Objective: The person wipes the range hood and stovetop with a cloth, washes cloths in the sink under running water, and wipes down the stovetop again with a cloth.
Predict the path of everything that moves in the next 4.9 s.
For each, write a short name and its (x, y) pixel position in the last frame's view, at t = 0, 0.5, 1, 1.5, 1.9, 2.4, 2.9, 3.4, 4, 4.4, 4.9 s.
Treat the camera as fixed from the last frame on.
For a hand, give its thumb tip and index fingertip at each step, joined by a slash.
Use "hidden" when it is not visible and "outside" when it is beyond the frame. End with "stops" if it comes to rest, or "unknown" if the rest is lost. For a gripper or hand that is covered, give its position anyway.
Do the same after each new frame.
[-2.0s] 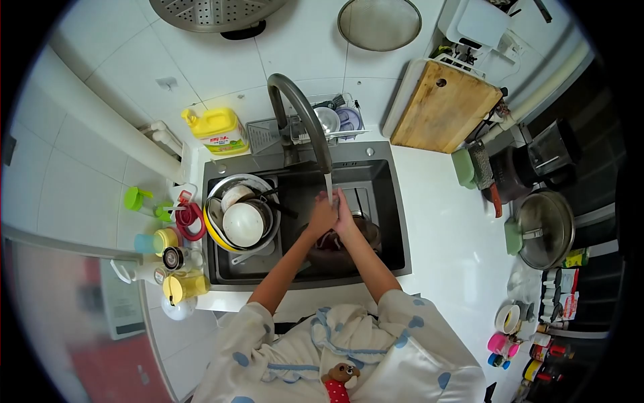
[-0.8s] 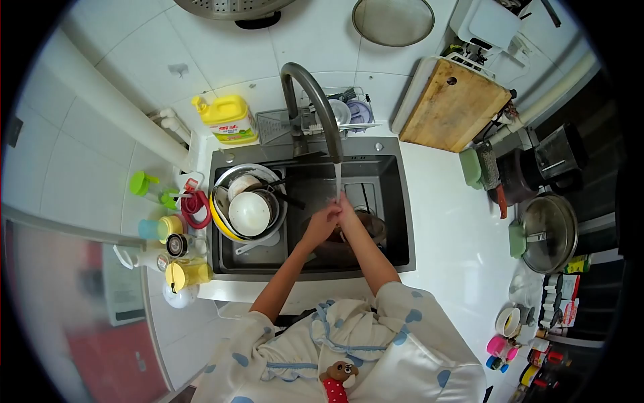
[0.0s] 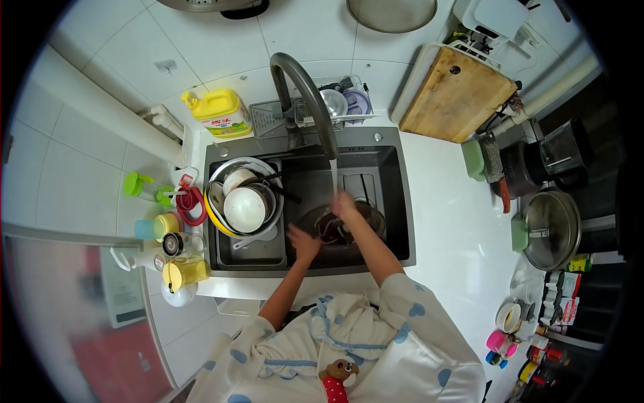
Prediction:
blue cloth with pale trim: hidden hidden hidden hidden (375, 243) (384, 229) (372, 218) (338, 200) (343, 207) (342, 209) (332, 209)
dark and white striped cloth: (332, 229) (334, 210) (327, 197) (350, 231) stops
round translucent wash basin: (342, 233) (341, 223) (337, 213) (337, 215) (337, 216) (334, 217) (341, 221) stops
left hand: (314, 235)/(299, 227) (313, 239)/(298, 228) (316, 237)/(297, 230) (314, 243)/(305, 223) (326, 244)/(329, 235) (333, 244)/(337, 238) (365, 227)/(370, 212) (334, 200)/(332, 189) (335, 193)/(338, 182) (336, 191)/(336, 184) (335, 196)/(332, 191)
right hand: (337, 187)/(336, 194) (335, 186)/(332, 194) (328, 195)/(328, 204) (335, 211)/(335, 211) (375, 247)/(378, 242) (389, 236)/(393, 233) (382, 213)/(390, 207) (343, 199)/(346, 195) (352, 197)/(357, 195) (347, 199)/(355, 197) (341, 197)/(349, 192)

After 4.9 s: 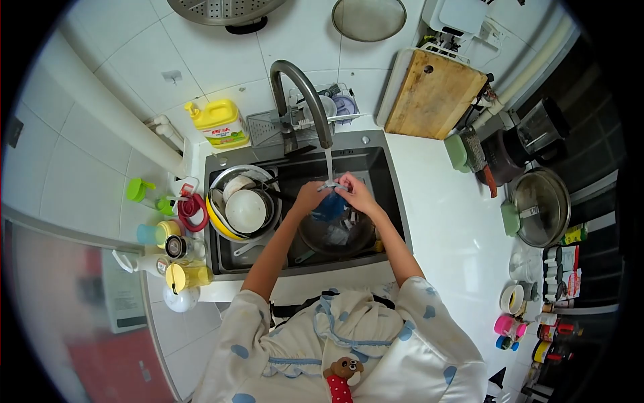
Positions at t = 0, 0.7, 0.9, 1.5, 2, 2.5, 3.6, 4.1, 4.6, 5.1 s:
blue cloth with pale trim: (329, 205) (333, 200) (341, 198) (337, 199) (334, 202) (331, 207) (325, 202) (321, 205) (310, 203) (325, 218)
left hand: (331, 192)/(327, 189) (324, 181)/(319, 178) (331, 182)/(329, 181) (335, 174)/(332, 172) (329, 177)/(328, 176) (325, 183)/(327, 178) (329, 185)/(325, 180) (322, 189)/(319, 186) (280, 189)/(288, 189) (312, 204)/(326, 203)
right hand: (336, 191)/(343, 186) (353, 191)/(353, 193) (355, 179)/(354, 182) (341, 176)/(343, 176) (332, 175)/(334, 180) (330, 179)/(331, 180) (333, 172)/(328, 168) (321, 157)/(310, 147) (327, 210)/(327, 198) (330, 229)/(324, 206)

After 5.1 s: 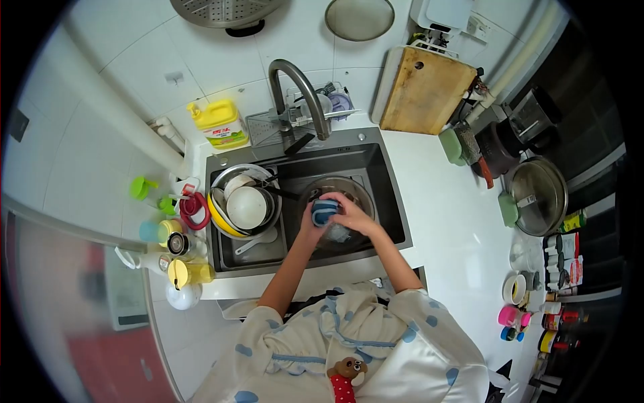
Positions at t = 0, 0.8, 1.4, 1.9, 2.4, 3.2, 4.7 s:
blue cloth with pale trim: (324, 212) (319, 208) (324, 228) (316, 216) (317, 217) (325, 227) (431, 314)
left hand: (311, 199)/(325, 197) (309, 200)/(312, 205) (315, 211)/(317, 214) (309, 206)/(321, 205) (304, 203)/(314, 210) (332, 220)/(328, 219) (422, 302)/(423, 297)
right hand: (329, 220)/(322, 198) (317, 198)/(321, 207) (320, 207)/(317, 213) (304, 221)/(310, 210) (316, 207)/(318, 213) (319, 209)/(316, 214) (437, 321)/(450, 311)

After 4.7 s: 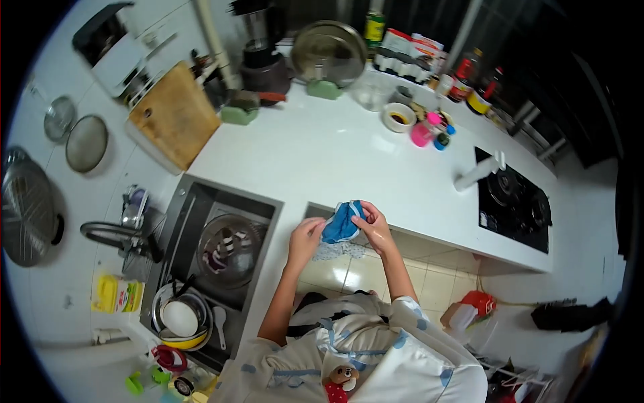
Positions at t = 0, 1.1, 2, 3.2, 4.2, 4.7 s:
blue cloth with pale trim: (342, 222) (448, 224) (504, 245) (526, 247) (526, 243) (502, 245)
left hand: (324, 225)/(322, 221) (439, 225)/(444, 215) (499, 246)/(505, 243) (527, 232)/(527, 229) (515, 245)/(517, 240) (486, 242)/(487, 229)
right hand: (350, 219)/(352, 201) (445, 227)/(450, 213) (503, 254)/(509, 242) (528, 258)/(532, 253) (535, 249)/(535, 246) (513, 242)/(520, 233)

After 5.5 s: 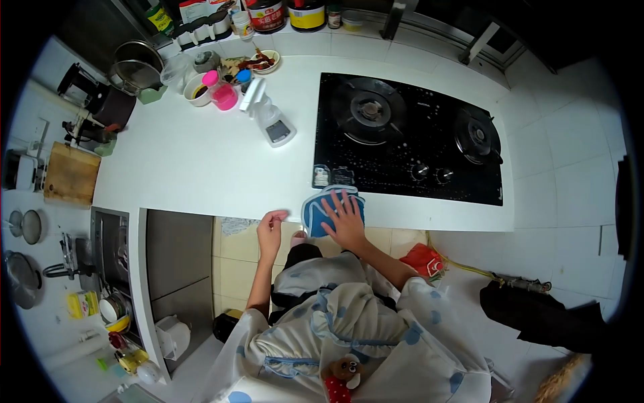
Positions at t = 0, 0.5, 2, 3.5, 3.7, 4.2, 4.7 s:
blue cloth with pale trim: (332, 211) (282, 162) (426, 215) (503, 202) (504, 199) (503, 219) (469, 191)
left hand: (276, 218)/(283, 213) (239, 206)/(245, 203) (411, 197)/(415, 202) (434, 225)/(439, 228) (441, 228)/(445, 231) (426, 228)/(432, 227) (417, 225)/(423, 224)
right hand: (324, 224)/(324, 201) (276, 163)/(279, 145) (421, 219)/(428, 201) (505, 203)/(510, 194) (505, 202)/(509, 192) (505, 216)/(509, 210) (460, 187)/(468, 176)

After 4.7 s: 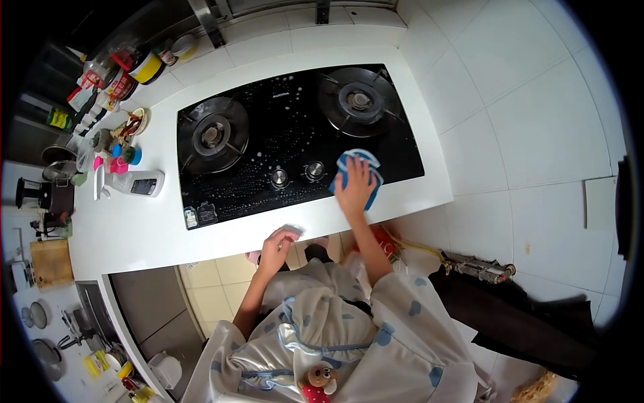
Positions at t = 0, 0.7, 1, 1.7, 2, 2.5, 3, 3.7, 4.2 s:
blue cloth with pale trim: (357, 177) (304, 199) (300, 184) (233, 210) (237, 192) (240, 188) (192, 218) (236, 188) (245, 185)
left hand: (288, 240)/(295, 237) (246, 237)/(252, 233) (243, 232)/(250, 230) (211, 227)/(217, 224) (196, 237)/(201, 234) (176, 246)/(179, 242) (166, 242)/(168, 237) (171, 247)/(174, 242) (192, 230)/(197, 226)
right hand: (342, 176)/(350, 159) (294, 203)/(295, 183) (294, 178)/(295, 163) (228, 225)/(219, 207) (224, 200)/(223, 181) (229, 195)/(229, 175) (186, 226)/(179, 209) (229, 189)/(231, 171) (237, 187)/(240, 168)

